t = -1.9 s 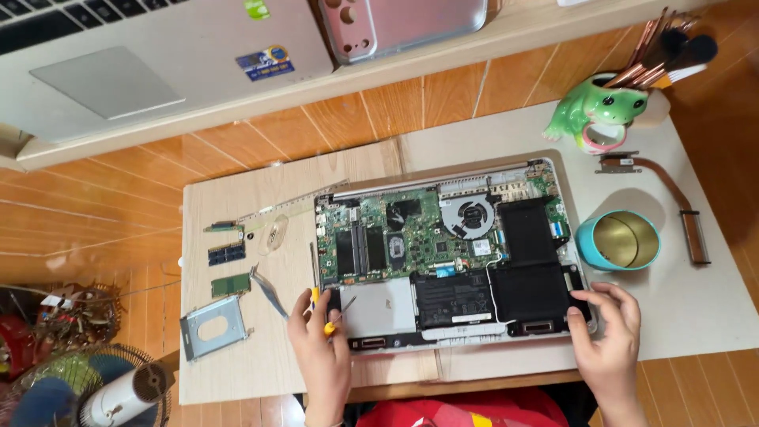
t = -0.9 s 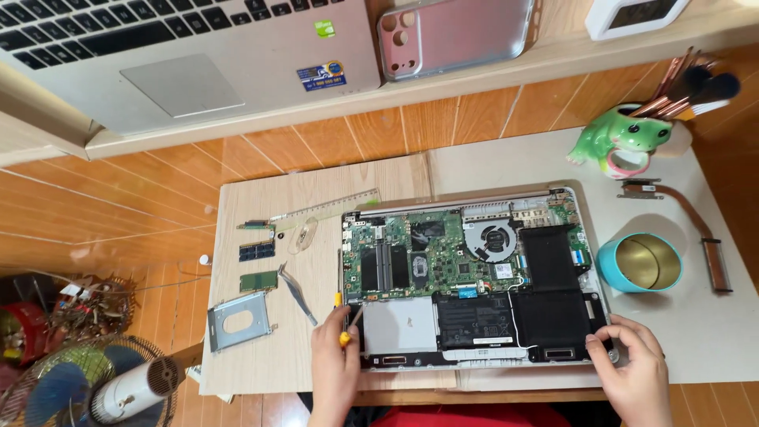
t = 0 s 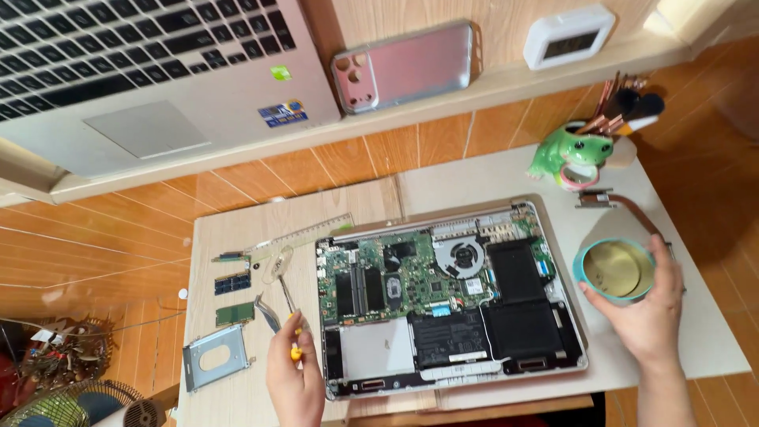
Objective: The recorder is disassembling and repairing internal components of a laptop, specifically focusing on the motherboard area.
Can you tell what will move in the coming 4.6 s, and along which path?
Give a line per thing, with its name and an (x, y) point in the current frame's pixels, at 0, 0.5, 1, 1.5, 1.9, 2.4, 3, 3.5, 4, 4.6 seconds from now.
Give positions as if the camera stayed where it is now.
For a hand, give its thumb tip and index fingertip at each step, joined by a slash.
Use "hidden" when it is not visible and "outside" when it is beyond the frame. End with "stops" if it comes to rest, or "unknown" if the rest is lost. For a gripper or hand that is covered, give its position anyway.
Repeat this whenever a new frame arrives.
red and yellow screwdriver: (296, 349) (422, 403) (461, 423) (453, 418) (438, 408) (382, 369) (398, 303) (444, 266) stops
teal round tin: (614, 270) (534, 334) (517, 365) (508, 362) (501, 352) (621, 287) (614, 285) stops
left hand: (308, 334)/(299, 318) (416, 414)/(402, 397) outside outside/(444, 425) (436, 418)/(426, 415) (370, 369)/(371, 375) (387, 297)/(387, 305) (437, 263)/(437, 267) stops
right hand: (583, 290)/(651, 239) (506, 361)/(583, 326) (487, 392)/(557, 371) (482, 394)/(536, 369) (480, 385)/(525, 349) (595, 303)/(669, 271) (478, 330)/(487, 281) (450, 334)/(470, 271) stops

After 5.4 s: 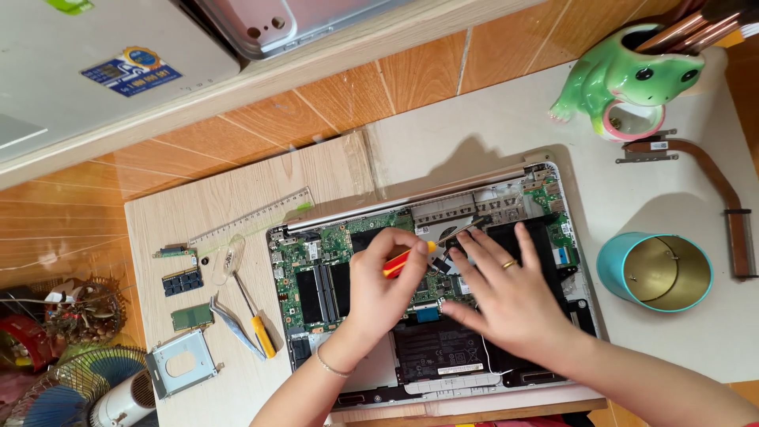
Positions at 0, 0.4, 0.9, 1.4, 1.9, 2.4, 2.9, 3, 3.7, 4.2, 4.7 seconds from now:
red and yellow screwdriver: (429, 247) (465, 233) (463, 234) (462, 231) (457, 236) (427, 250) (427, 246) (426, 245) (429, 252) (436, 253) (438, 256)
left hand: (425, 246)/(420, 248) (461, 248)/(455, 233) (461, 250)/(455, 235) (460, 245)/(453, 231) (456, 248)/(448, 236) (420, 256)/(419, 250) (421, 250)/(421, 247) (419, 249)/(421, 246) (424, 258)/(421, 254) (433, 262)/(427, 256) (435, 265)/(429, 259)
right hand: (447, 309)/(461, 246) (457, 289)/(463, 251) (460, 288)/(464, 252) (461, 290)/(466, 254) (460, 291)/(464, 255) (458, 289)/(462, 248) (458, 289)/(460, 247) (458, 289)/(461, 247) (504, 231)/(503, 220) (503, 230)/(500, 219) (501, 233)/(489, 218)

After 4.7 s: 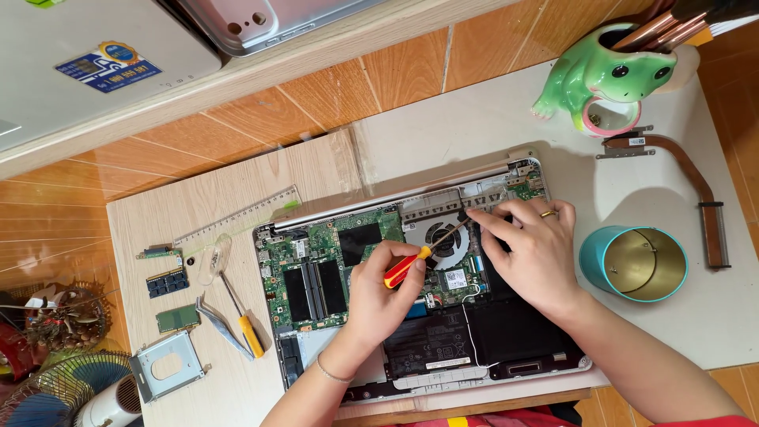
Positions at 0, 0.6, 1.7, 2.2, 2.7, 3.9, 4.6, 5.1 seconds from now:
red and yellow screwdriver: (423, 253) (397, 258) (406, 254) (432, 240) (433, 233) hidden hidden hidden
left hand: (421, 262)/(414, 256) (396, 268)/(391, 262) (403, 262)/(395, 253) (431, 245)/(423, 237) (450, 233)/(431, 229) (494, 225)/(503, 193) (500, 222)/(534, 190) (517, 252)/(534, 233)
right hand: (484, 229)/(473, 214) (482, 234)/(472, 220) (481, 223)/(471, 214) (482, 223)/(473, 211) (481, 223)/(473, 211) (476, 233)/(483, 206) (482, 228)/(494, 221) (487, 230)/(495, 212)

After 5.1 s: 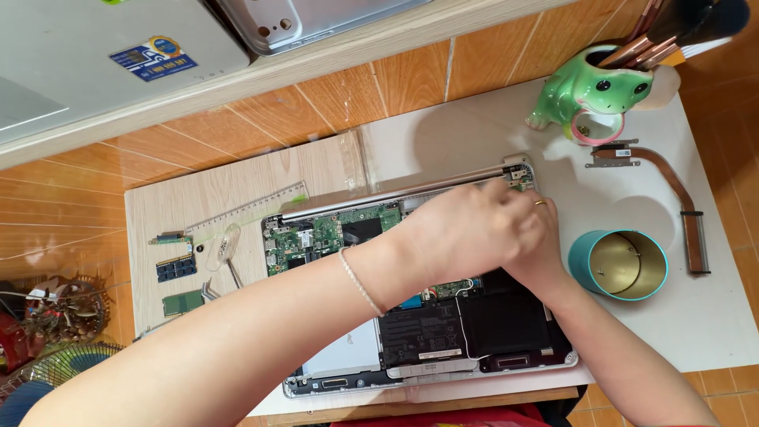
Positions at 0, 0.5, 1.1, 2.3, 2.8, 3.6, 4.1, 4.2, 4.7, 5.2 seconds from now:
left hand: (505, 241)/(521, 223) (486, 248)/(484, 232) (485, 239)/(487, 227) (500, 210)/(499, 205) (483, 242)/(494, 228) (498, 237)/(508, 223) (496, 246)/(495, 234) (494, 252)/(498, 243) (499, 238)/(500, 235) (496, 221)/(490, 221)

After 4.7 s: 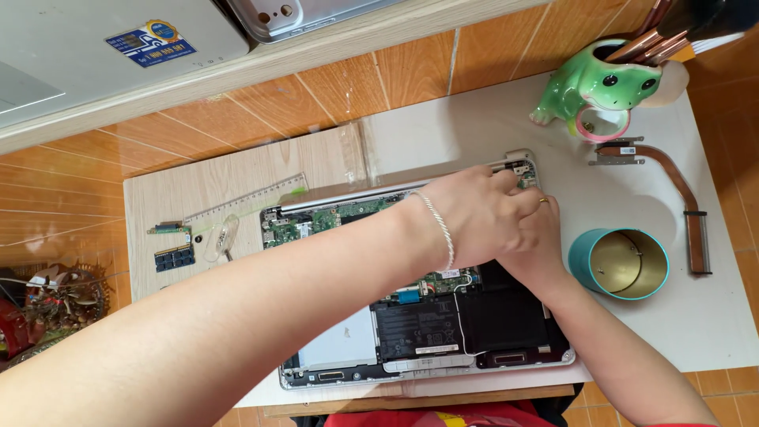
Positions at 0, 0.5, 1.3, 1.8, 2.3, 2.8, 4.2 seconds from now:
left hand: (506, 234)/(507, 231) (503, 217)/(497, 217) (485, 241)/(493, 232) (508, 231)/(510, 219) (504, 206)/(505, 195) (474, 248)/(474, 240) (358, 243)/(386, 209)
right hand: (481, 224)/(492, 212) (477, 222)/(490, 207) (483, 221)/(491, 208) (481, 224)/(490, 209) (475, 223)/(489, 205) (484, 225)/(492, 213) (480, 216)/(473, 200)

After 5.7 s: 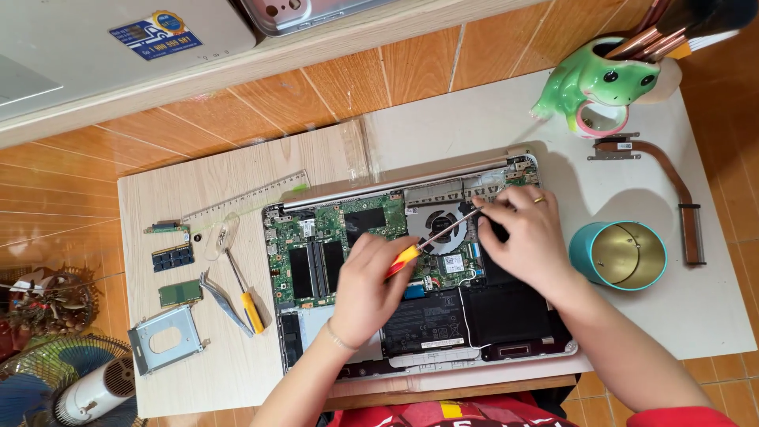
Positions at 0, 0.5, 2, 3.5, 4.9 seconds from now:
red and yellow screwdriver: (412, 253) (417, 240) (402, 229) (418, 235) (429, 252)
left hand: (410, 260)/(410, 238) (419, 251)/(406, 242) (406, 243)/(401, 222) (411, 258)/(429, 225) (449, 279)/(445, 241)

